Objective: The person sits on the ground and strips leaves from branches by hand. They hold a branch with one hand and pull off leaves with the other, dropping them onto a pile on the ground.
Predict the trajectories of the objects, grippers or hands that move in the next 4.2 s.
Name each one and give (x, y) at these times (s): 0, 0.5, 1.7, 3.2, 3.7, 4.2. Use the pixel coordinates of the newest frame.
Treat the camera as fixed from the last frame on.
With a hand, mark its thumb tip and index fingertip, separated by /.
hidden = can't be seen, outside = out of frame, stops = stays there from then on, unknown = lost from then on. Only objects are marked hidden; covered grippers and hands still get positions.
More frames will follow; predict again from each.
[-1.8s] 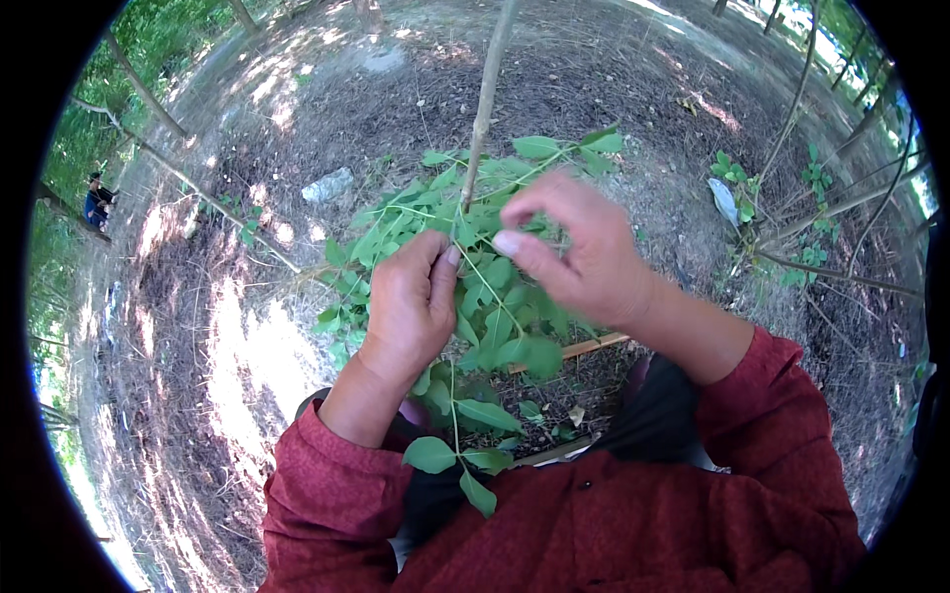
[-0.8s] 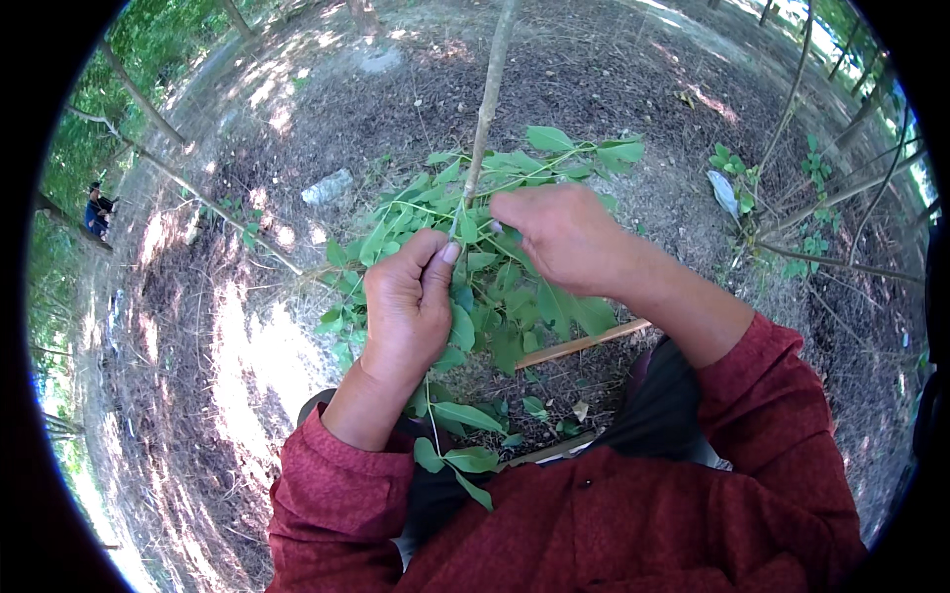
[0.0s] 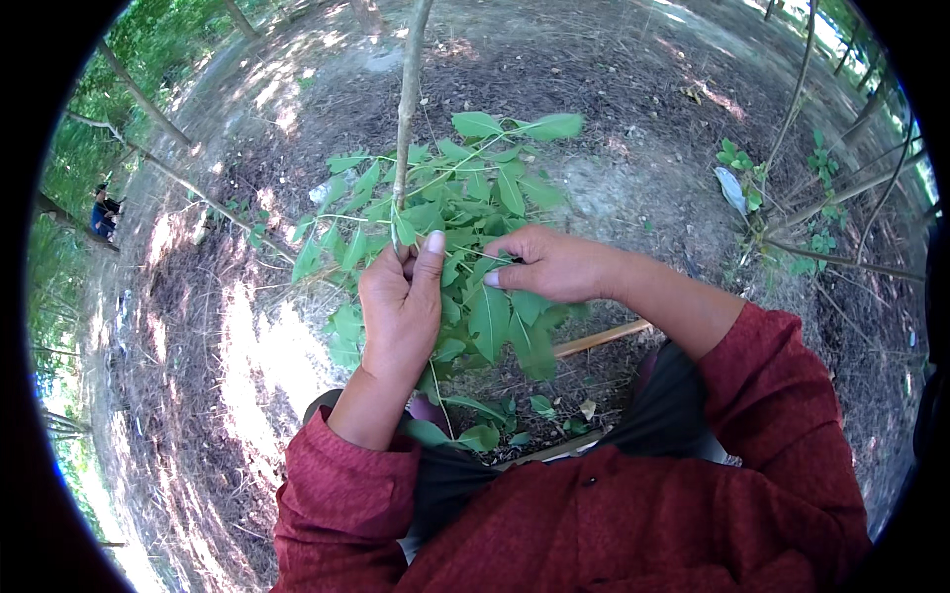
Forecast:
leafy branch: (398, 208) (400, 214) (377, 203) (347, 191) (337, 193) (370, 199)
left hand: (435, 240)/(439, 251) (467, 263)/(468, 264) (453, 259)/(447, 262) (413, 231)/(411, 242) (405, 228)/(406, 237) (420, 235)/(418, 252)
right hand: (493, 283)/(486, 280) (493, 282)/(485, 278) (493, 314)/(481, 295) (499, 272)/(496, 274) (477, 306)/(474, 305) (486, 366)/(483, 344)

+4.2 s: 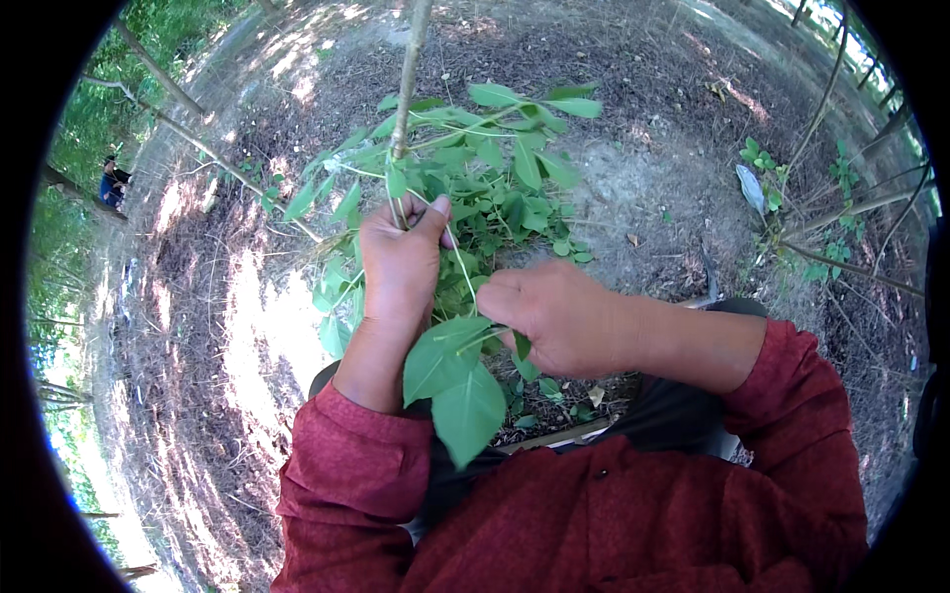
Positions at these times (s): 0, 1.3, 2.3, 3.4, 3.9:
leafy branch: (396, 160) (367, 146) (358, 143) (324, 126) (341, 118)
handful of green leaves: (520, 353) (510, 318) (519, 263) (573, 226) hidden
left hand: (446, 201)/(442, 219) (416, 185)/(413, 203) (412, 182)/(410, 204) (358, 146)/(360, 165) (372, 150)/(378, 165)
right hand: (507, 342)/(506, 319) (503, 301)/(505, 284) (496, 278)/(502, 256) (556, 204)/(557, 215) (479, 196)/(489, 176)

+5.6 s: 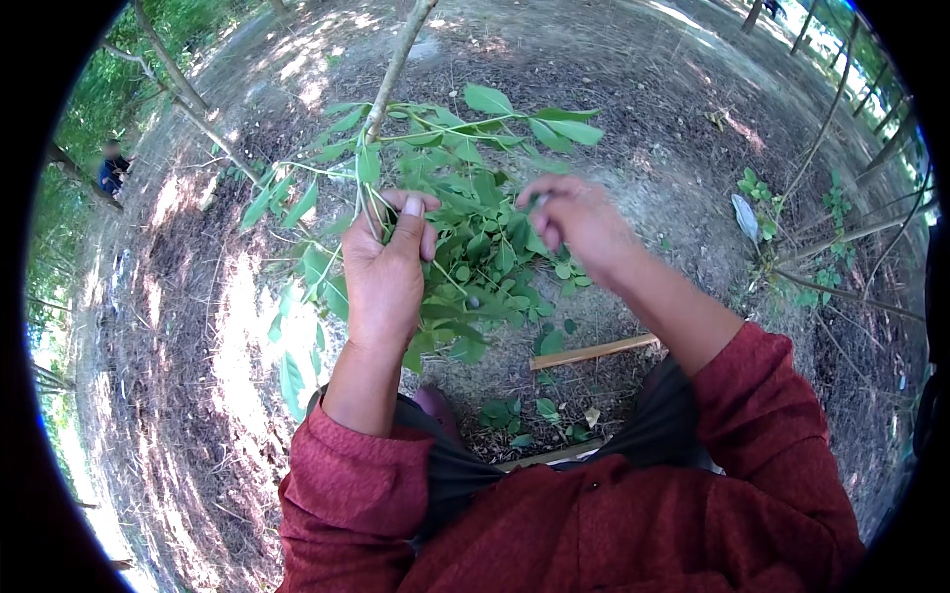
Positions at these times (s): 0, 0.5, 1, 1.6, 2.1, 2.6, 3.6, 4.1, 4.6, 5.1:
leafy branch: (368, 144) (403, 161) (420, 168) (345, 158) (410, 175) (396, 178) (336, 161) (369, 165) (373, 163) (315, 153)
green leaf: hidden hidden (514, 306) (566, 320) hidden hidden hidden hidden hidden hidden
handful of green leaves: hidden hidden hidden hidden hidden hidden (576, 279) (616, 266) hidden hidden
left hand: (419, 200)/(433, 205) (456, 222)/(469, 234) (469, 218)/(491, 207) (398, 195)/(412, 215) (467, 215)/(478, 245) (455, 214)/(467, 247) (398, 204)/(402, 205) (451, 234)/(450, 237) (455, 228)/(464, 248) (384, 197)/(387, 218)
right hand: (543, 201)/(530, 205) (530, 175)/(522, 194) (498, 258)/(504, 255) (518, 277)/(528, 297) (519, 195)/(513, 178) (564, 165)/(538, 156) (541, 239)/(542, 251) (531, 226)/(530, 226) (507, 307)/(494, 308) (514, 380)/(516, 366)

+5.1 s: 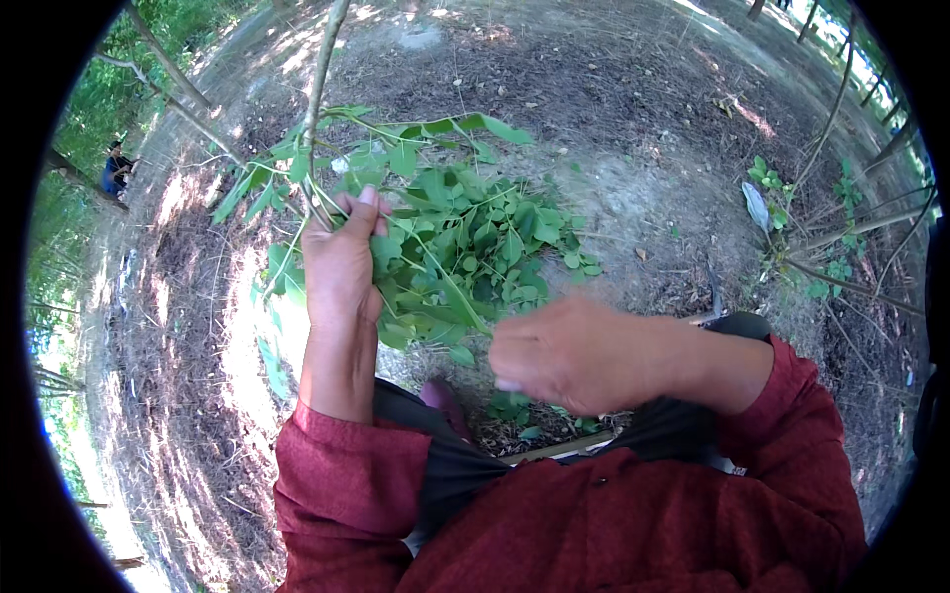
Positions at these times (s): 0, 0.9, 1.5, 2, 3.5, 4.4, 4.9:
leafy branch: (307, 148) (405, 181) (424, 198) (406, 193) (489, 225) (394, 203) (427, 211)
handful of green leaves: hidden (555, 219) (530, 236) (540, 208) (593, 185) (644, 169) (560, 205)
left hand: (382, 190)/(385, 211) (492, 255)/(484, 261) (508, 280)/(492, 273) (494, 274)/(487, 268) (552, 310)/(542, 336) (491, 275)/(492, 307) (522, 292)/(517, 316)
right hand: (518, 376)/(520, 362) (511, 204)/(506, 217) (503, 187)/(469, 189) (510, 206)/(509, 220) (576, 187)/(582, 176) (623, 152)/(626, 164) (544, 154)/(518, 161)

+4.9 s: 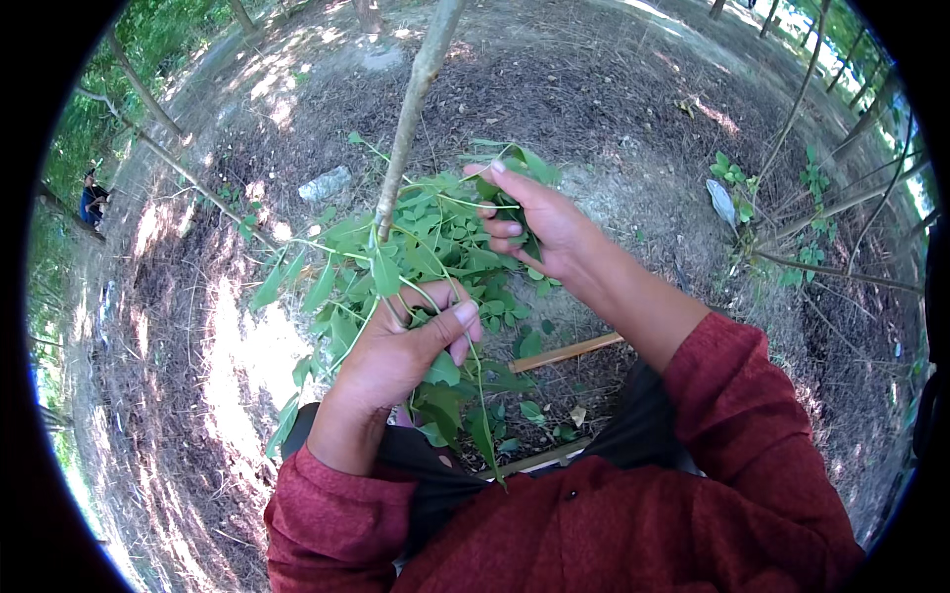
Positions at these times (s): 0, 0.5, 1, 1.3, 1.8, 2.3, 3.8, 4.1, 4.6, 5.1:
leafy branch: (382, 234) (366, 211) (340, 215) (388, 240) (380, 232) (435, 228) (374, 249) (310, 212) (358, 237) (329, 215)
handful of green leaves: (514, 219) (520, 214) (527, 249) (503, 260) (507, 265) (530, 257) (511, 181) (490, 257) (469, 350) (496, 350)
left hand: (475, 307)/(472, 331) (447, 285)/(451, 315) (436, 285)/(435, 311) (476, 314)/(475, 342) (469, 307)/(470, 337) (474, 311)/(471, 332) (465, 302)/(460, 318) (394, 256)/(399, 244) (450, 281)/(460, 274) (418, 261)/(421, 275)
right hand: (494, 171)/(471, 179) (496, 205)/(488, 208) (492, 229)/(498, 244) (469, 240)/(450, 243) (469, 239)/(460, 252) (505, 232)/(501, 243) (505, 186)/(513, 171) (482, 251)/(490, 244) (466, 356)/(470, 351) (467, 334)/(457, 334)

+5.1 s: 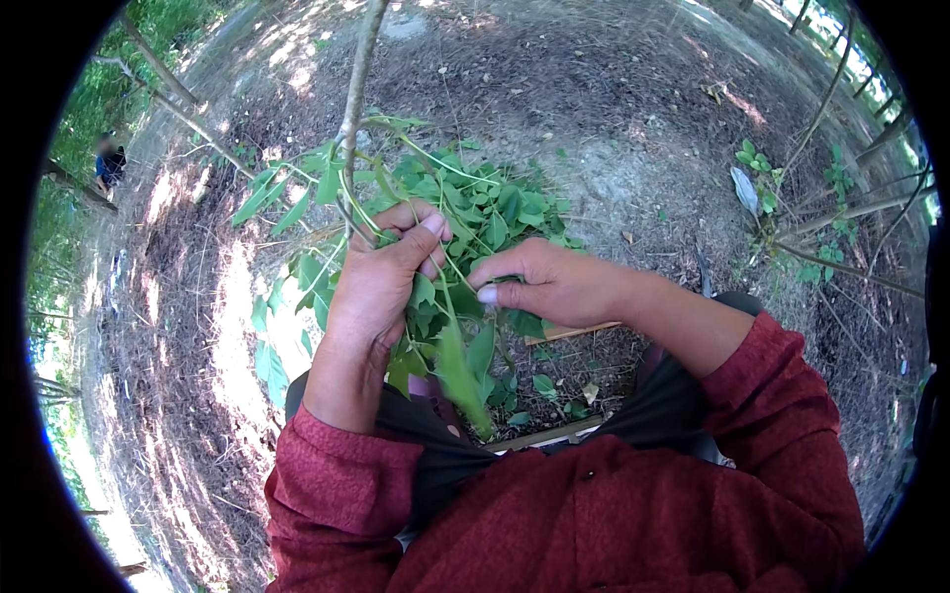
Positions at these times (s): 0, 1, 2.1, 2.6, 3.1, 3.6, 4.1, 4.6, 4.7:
leafy branch: (347, 166) (316, 163) (317, 163) (285, 167) (316, 173) (300, 178) (276, 154) (296, 144) (307, 143)
handful of green leaves: (517, 314) (517, 282) (512, 289) (543, 273) (514, 256) (536, 262) (551, 267) hidden hidden
left hand: (440, 216)/(442, 231) (414, 202)/(421, 215) (413, 199)/(419, 213) (376, 194)/(386, 202) (414, 201)/(418, 209) (415, 217)/(422, 229) (371, 198)/(378, 207) (382, 188)/(389, 196) (394, 182)/(399, 193)
right hand: (487, 296)/(476, 295) (507, 260)/(512, 268) (512, 286)/(512, 278) (542, 255)/(546, 261) (497, 268)/(514, 260) (488, 285)/(492, 292) (540, 245)/(550, 250) (476, 187)/(482, 200) (469, 242)/(472, 259)

